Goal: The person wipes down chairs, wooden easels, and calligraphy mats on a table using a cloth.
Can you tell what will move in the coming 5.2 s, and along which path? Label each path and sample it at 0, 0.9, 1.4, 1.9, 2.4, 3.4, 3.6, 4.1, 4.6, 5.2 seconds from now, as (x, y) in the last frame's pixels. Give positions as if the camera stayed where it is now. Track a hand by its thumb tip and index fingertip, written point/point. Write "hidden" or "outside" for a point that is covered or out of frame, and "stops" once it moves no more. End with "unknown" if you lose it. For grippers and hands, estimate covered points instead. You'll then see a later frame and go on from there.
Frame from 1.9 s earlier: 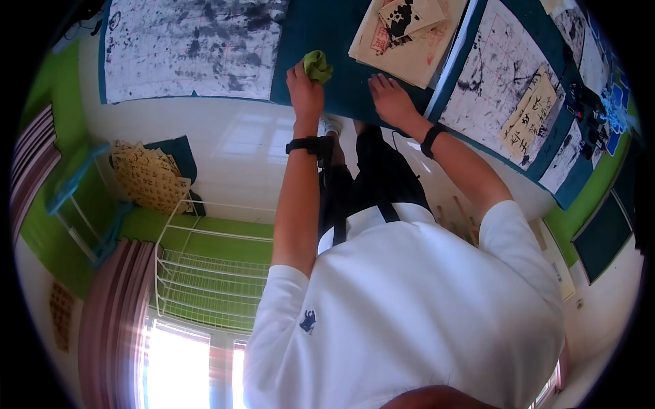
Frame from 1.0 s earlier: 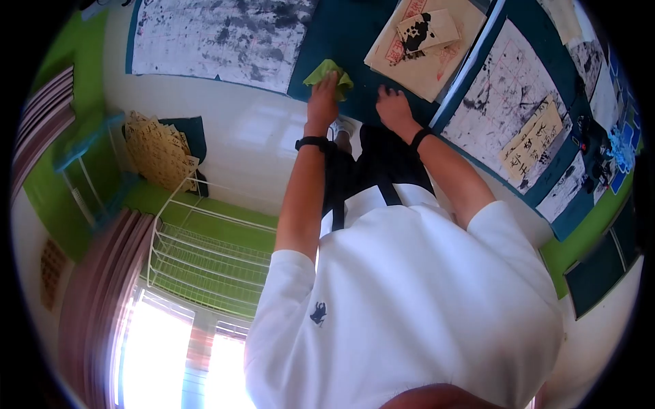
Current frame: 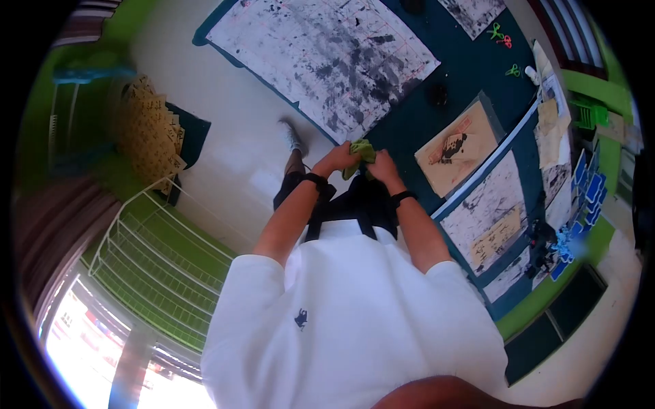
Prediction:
green cleaning cloth: (360, 154) (268, 103) (274, 52) (279, 56) (312, 6) (322, 11) (315, 20) (254, 48) (302, 52) (254, 4)
left hand: (360, 154)/(354, 147) (258, 102)/(260, 94) (285, 57)/(273, 54) (268, 66)/(280, 48) (305, 14)/(320, 2) (317, 27)/(338, 17) (303, 35)/(319, 30) (252, 53)/(258, 47) (287, 56)/(305, 54) (246, 4)/outside
right hand: (367, 162)/(373, 156) (305, 111)/(317, 95) (319, 101)/(341, 98) (319, 98)/(336, 99) (317, 102)/(336, 102) (315, 104)/(336, 99) (315, 102)/(337, 99) (376, 59)/(395, 50) (331, 163)/(453, 133) (139, 190)/(219, 2)

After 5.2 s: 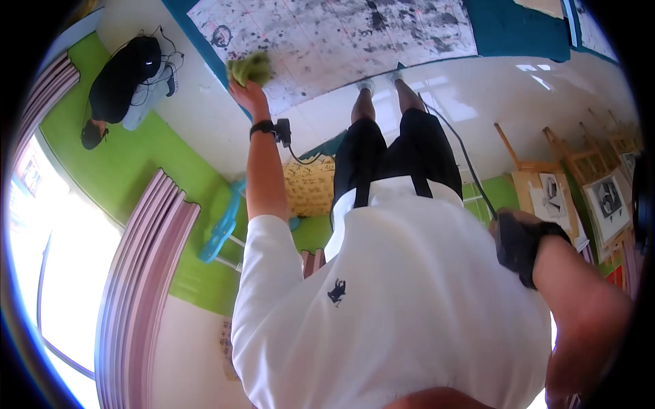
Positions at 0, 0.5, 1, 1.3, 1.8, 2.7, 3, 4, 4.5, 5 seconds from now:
green cleaning cloth: (250, 70) (303, 37) (263, 101) (298, 79) (279, 74) (356, 43) (359, 35) (402, 40) (429, 35) (429, 49)
left hand: (247, 78)/(237, 70) (325, 54)/(316, 34) (272, 101)/(270, 101) (315, 73)/(311, 73) (289, 89)/(277, 87) (353, 68)/(327, 56) (364, 58)/(354, 33) (337, 68)/(312, 63) (335, 76)/(310, 65) (327, 76)/(301, 64)

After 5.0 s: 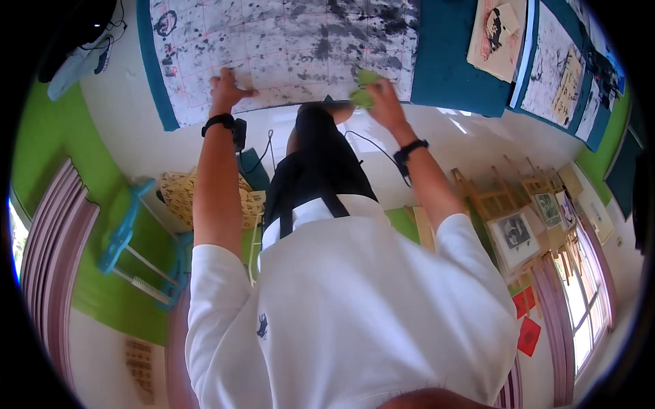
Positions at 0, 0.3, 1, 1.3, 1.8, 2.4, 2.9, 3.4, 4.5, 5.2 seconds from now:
green cleaning cloth: (364, 89) (382, 78) (322, 69) (299, 70) outside (263, 77) (409, 79) (363, 70) (463, 105) (536, 150)
left hand: (252, 94)/(230, 75) (246, 90)/(230, 78) (243, 88)/(230, 79) (239, 87)/(229, 78) (240, 88)/(229, 74) (244, 90)/(228, 73) (245, 89)/(228, 74) (253, 85)/(229, 79) (443, 100)/(445, 80) (524, 133)/(532, 109)
right hand: (366, 103)/(366, 86) (377, 89)/(382, 70) (327, 74)/(322, 55) (312, 78)/(296, 61) outside (285, 93)/(264, 87) (405, 87)/(408, 68) (368, 95)/(357, 81) (492, 133)/(492, 119) (545, 170)/(553, 167)

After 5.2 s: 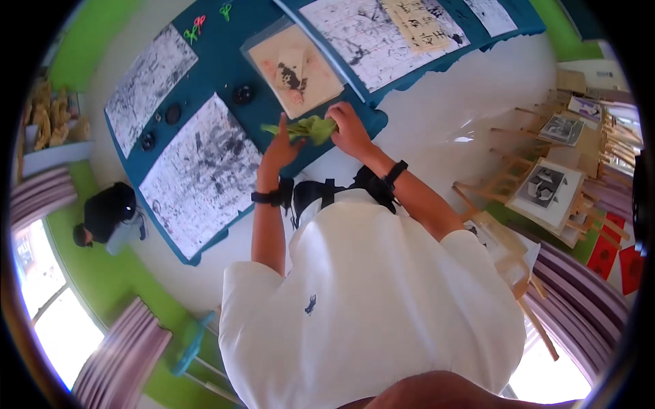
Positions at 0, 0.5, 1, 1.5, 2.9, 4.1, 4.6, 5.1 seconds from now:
green cleaning cloth: (310, 129) (445, 91) (451, 80) (421, 46) (456, 56) (331, 3) (330, 6) (355, 38)
left hand: (295, 132)/(281, 114) (433, 102)/(432, 96) (397, 83)/(385, 70) (366, 78)/(353, 71) (387, 85)/(369, 87) (371, 73)/(353, 76) stops
right hand: (335, 128)/(328, 118) (460, 104)/(459, 94) (461, 76)/(455, 71) (423, 50)/(423, 45) (454, 56)/(456, 59) (336, 11)/(329, 3) (339, 15)/(331, 9) (362, 47)/(353, 38)

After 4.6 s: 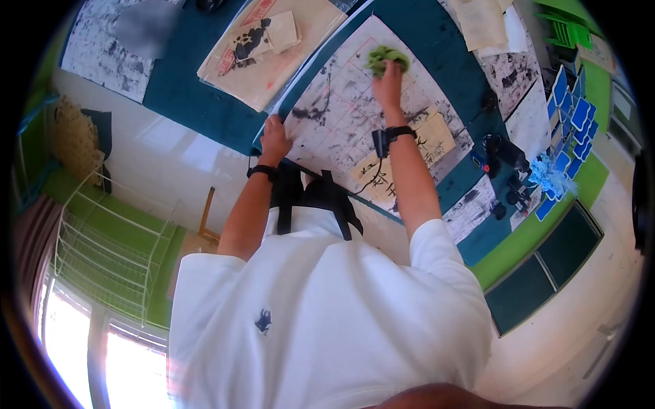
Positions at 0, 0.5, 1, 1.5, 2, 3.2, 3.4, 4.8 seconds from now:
green cleaning cloth: (387, 60) (336, 106) (337, 155) (332, 161) (333, 162) (348, 123) (308, 150) (305, 178)
stack of yellow calligraphy sheets with large black characters: (404, 158) (404, 158) (404, 158) (404, 158) (404, 158) (407, 173) (407, 174) (403, 170)
left hand: (287, 137)/(280, 120) (289, 137)/(280, 121) (322, 184)/(341, 153) (324, 169)/(328, 157) (325, 178)/(343, 162) (338, 130)/(362, 129) (303, 150)/(321, 147) (305, 177)/(301, 165)
right hand: (374, 75)/(382, 62) (324, 119)/(335, 103) (333, 171)/(336, 150) (382, 200)/(388, 195) (382, 192)/(392, 192) (378, 210)/(388, 202) (378, 211)/(389, 202) (396, 192)/(393, 186)

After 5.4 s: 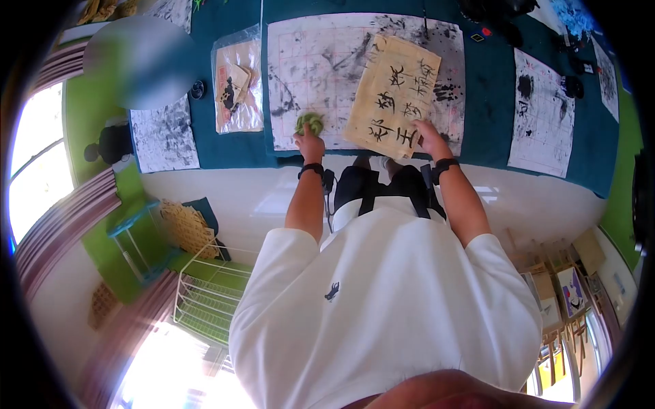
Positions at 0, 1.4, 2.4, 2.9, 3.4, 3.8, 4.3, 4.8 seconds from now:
green cleaning cloth: (309, 126) (344, 145) (412, 117) (372, 75) (408, 56) (336, 81) (425, 64) (371, 107)
stack of yellow calligraphy sheets with large black characters: (394, 97) (297, 72) (298, 63) (294, 70) (293, 75) (294, 76) (293, 75) (299, 78)
left hand: (313, 137)/(303, 124) (347, 150)/(341, 127) (301, 107)/(307, 109) (298, 119)/(292, 120) (301, 123)/(297, 126) (306, 126)/(301, 126) (305, 126)/(301, 127) (310, 132)/(300, 131)
right hand: (411, 123)/(409, 117) (337, 133)/(342, 126) (408, 126)/(412, 107) (367, 93)/(357, 83) (406, 72)/(392, 64) (345, 91)/(327, 84) (420, 77)/(415, 60) (378, 119)/(367, 113)

